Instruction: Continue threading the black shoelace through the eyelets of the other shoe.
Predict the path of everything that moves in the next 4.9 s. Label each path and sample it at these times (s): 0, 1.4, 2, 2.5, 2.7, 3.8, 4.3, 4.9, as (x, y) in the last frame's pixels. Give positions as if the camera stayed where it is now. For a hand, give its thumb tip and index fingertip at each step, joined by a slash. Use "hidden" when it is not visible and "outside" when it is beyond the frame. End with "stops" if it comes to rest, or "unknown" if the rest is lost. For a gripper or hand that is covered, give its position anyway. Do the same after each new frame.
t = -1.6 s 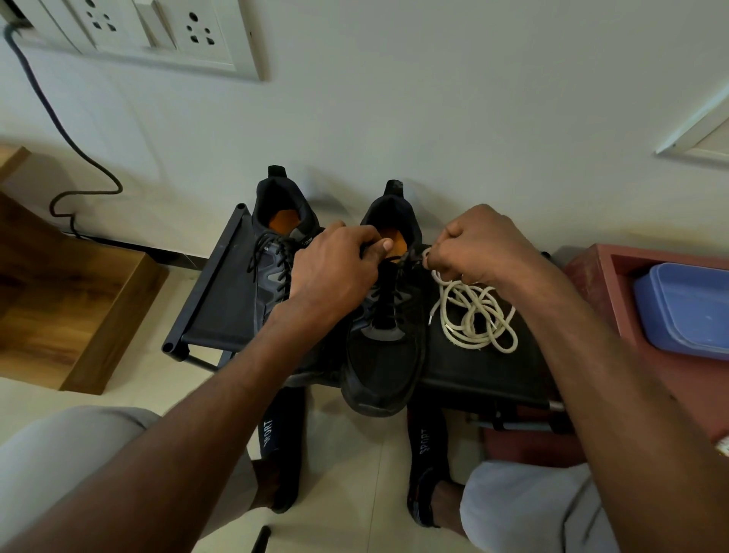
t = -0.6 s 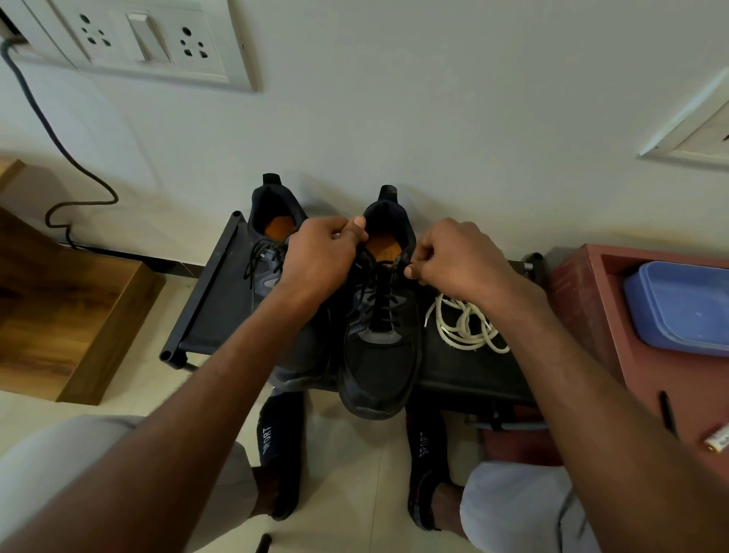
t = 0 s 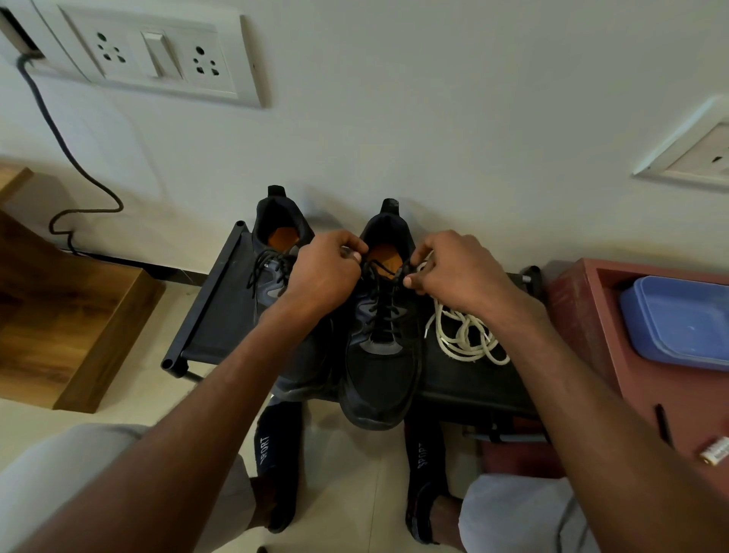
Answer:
black shoelace: (385, 285) (384, 295) (366, 290) (370, 288) (370, 296) (386, 271) (385, 241) (396, 308)
left hand: (352, 250)/(364, 249) (354, 273)/(362, 262) (380, 229)/(378, 268) (383, 236)/(374, 267) (387, 253)/(373, 281) (371, 207)/(389, 206) (362, 161)/(385, 171) (374, 78)/(391, 77)
right hand: (402, 285)/(409, 274) (399, 296)/(404, 305) (370, 269)/(350, 274) (385, 271)/(371, 273) (378, 261)/(366, 266) (446, 172)/(427, 164) (393, 213)/(376, 219) (484, 111)/(464, 88)

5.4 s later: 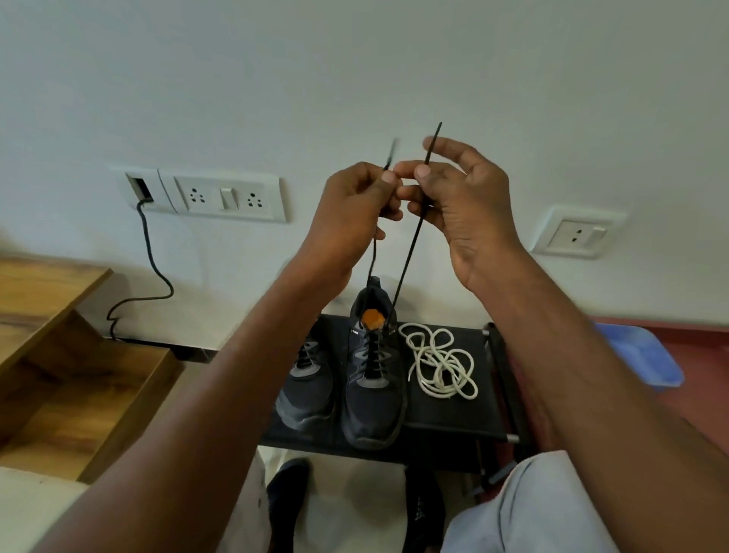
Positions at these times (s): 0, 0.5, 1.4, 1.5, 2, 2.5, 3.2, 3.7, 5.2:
black shoelace: (378, 331) (370, 343) (376, 346) stops
left hand: (384, 177)/(397, 195) (352, 140)/(364, 120) (387, 144)/(382, 151) (385, 144)/(381, 147) (305, 287)/(309, 287) (368, 363)/(365, 362) (357, 366)/(357, 368) (357, 364)/(358, 365) (369, 358)/(361, 358)
right hand: (424, 173)/(429, 149) (397, 151)/(394, 147) (408, 134)/(410, 129) (407, 134)/(408, 131) (429, 293)/(426, 296) (390, 358)/(392, 359) (380, 363)/(380, 365) stops

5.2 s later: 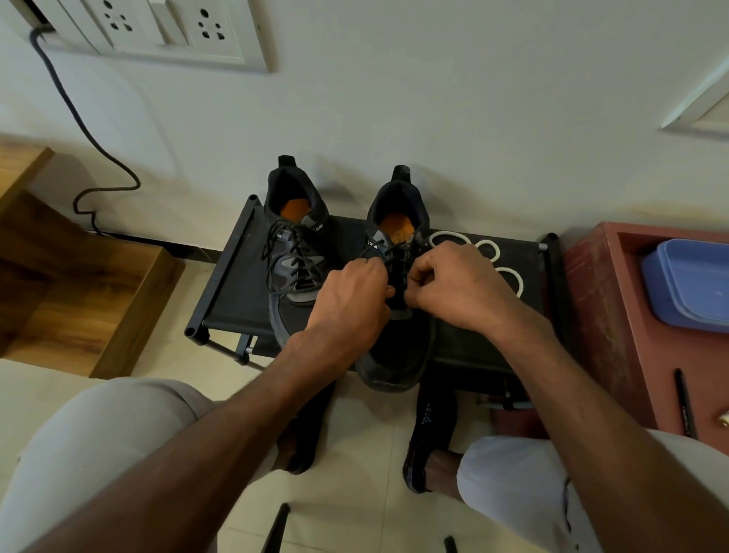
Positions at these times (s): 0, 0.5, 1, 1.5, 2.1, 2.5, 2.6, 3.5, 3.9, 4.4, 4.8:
left hand: (391, 283)/(381, 283) (390, 283)/(380, 285) (389, 279)/(380, 282) (390, 283)/(382, 282) (383, 276)/(381, 279) (380, 275)/(381, 274) (382, 274)/(381, 274) (392, 270)/(382, 274) (393, 263)/(386, 268) (380, 265)/(382, 273) (377, 254)/(382, 262)
right hand: (405, 295)/(406, 296) (406, 283)/(406, 283) (408, 278)/(409, 287) (411, 277)/(412, 290) (416, 274)/(413, 281) (407, 272)/(409, 276) (408, 270)/(408, 277) (404, 268)/(411, 269) (406, 274)/(410, 270) (405, 274)/(409, 272) (415, 264)/(413, 268)

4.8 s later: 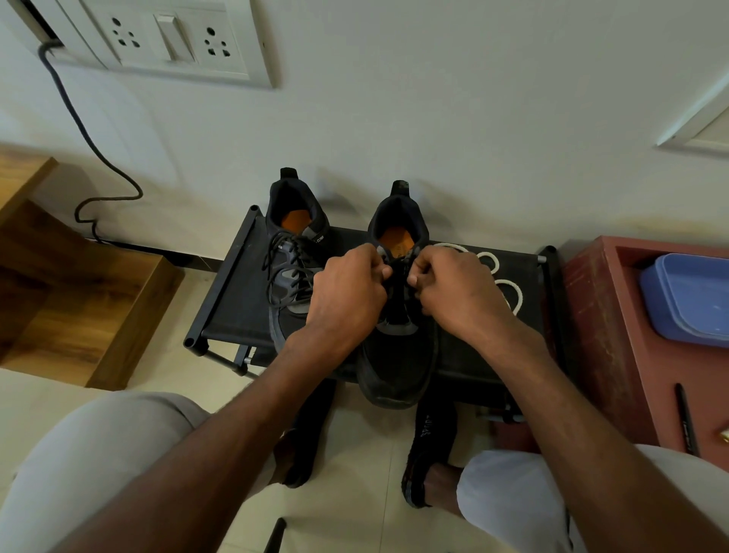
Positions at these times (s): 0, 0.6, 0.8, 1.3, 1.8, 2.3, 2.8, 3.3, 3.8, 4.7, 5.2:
left hand: (378, 266)/(383, 275) (390, 271)/(386, 276) (394, 265)/(386, 268) (388, 273)/(387, 276) (385, 270)/(389, 268) (374, 266)/(384, 260) (391, 262)/(391, 258) (395, 257)/(389, 264) (398, 261)/(384, 263) (385, 257)/(383, 245) (377, 258)/(374, 267)
right hand: (415, 276)/(414, 280) (411, 275)/(408, 272) (412, 269)/(409, 272) (408, 275)/(411, 267) (417, 265)/(417, 267) (429, 259)/(417, 259) (410, 257)/(413, 259) (414, 262)/(415, 253) (415, 265)/(417, 260) (426, 255)/(422, 246) (421, 262)/(423, 260)

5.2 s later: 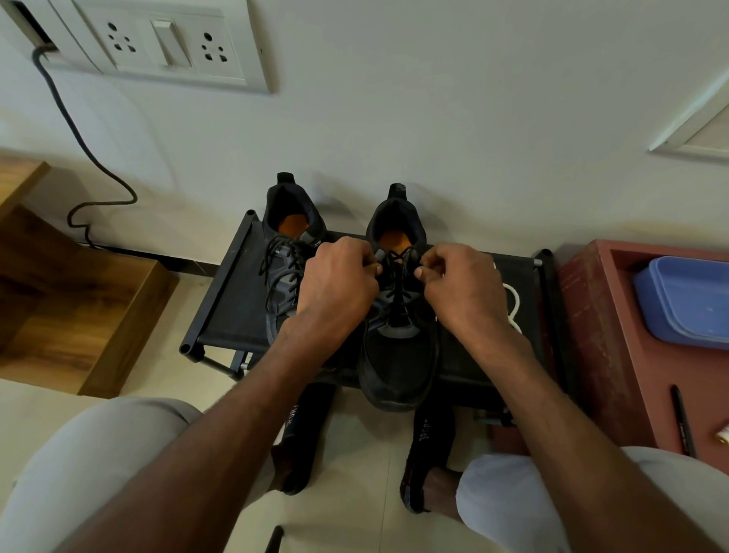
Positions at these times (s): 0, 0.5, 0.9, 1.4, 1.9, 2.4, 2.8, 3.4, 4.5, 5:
black shoelace: (396, 277) (398, 282) (401, 279) (412, 298) (418, 335) (502, 49) (482, 73) (471, 117) (398, 290) (398, 279)
left hand: (375, 262)/(372, 272) (342, 246)/(335, 259) (389, 154)/(394, 200) outside outside unknown
right hand: (419, 266)/(420, 265) (442, 254)/(438, 261) (447, 196)/(430, 221) (540, 49)/(513, 7) unknown

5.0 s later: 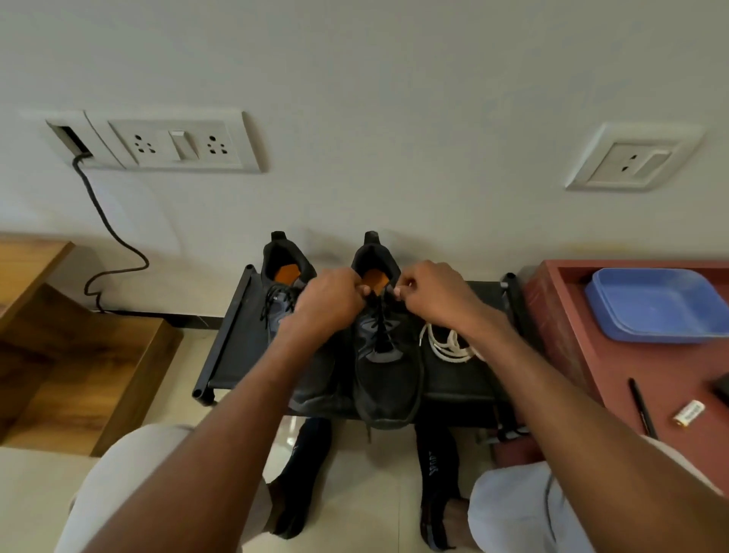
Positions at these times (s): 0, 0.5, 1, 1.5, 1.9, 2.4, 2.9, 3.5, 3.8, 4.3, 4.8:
black shoelace: (379, 310) (384, 311) (381, 311) (363, 314) (352, 307) (357, 298) (378, 277) (375, 276) (385, 259) (377, 290) (379, 304)
left hand: (364, 288)/(354, 303) (297, 270)/(289, 271) (295, 257)/(292, 284) (361, 259)/(349, 299) (361, 259)/(357, 278) (351, 232)/(361, 254) (374, 253)/(378, 251) (361, 235)/(355, 244) (351, 230)/(365, 238) (363, 233)/(361, 243) (320, 286)/(319, 292)
right hand: (398, 291)/(399, 299) (471, 275)/(473, 283) (460, 289)/(454, 299) (386, 303)/(365, 302) (370, 304)/(341, 299) (361, 308)/(360, 299) (395, 237)/(378, 234) (370, 224)/(370, 257) (447, 178)/(429, 223) (374, 242)/(378, 236) (451, 276)/(447, 272)

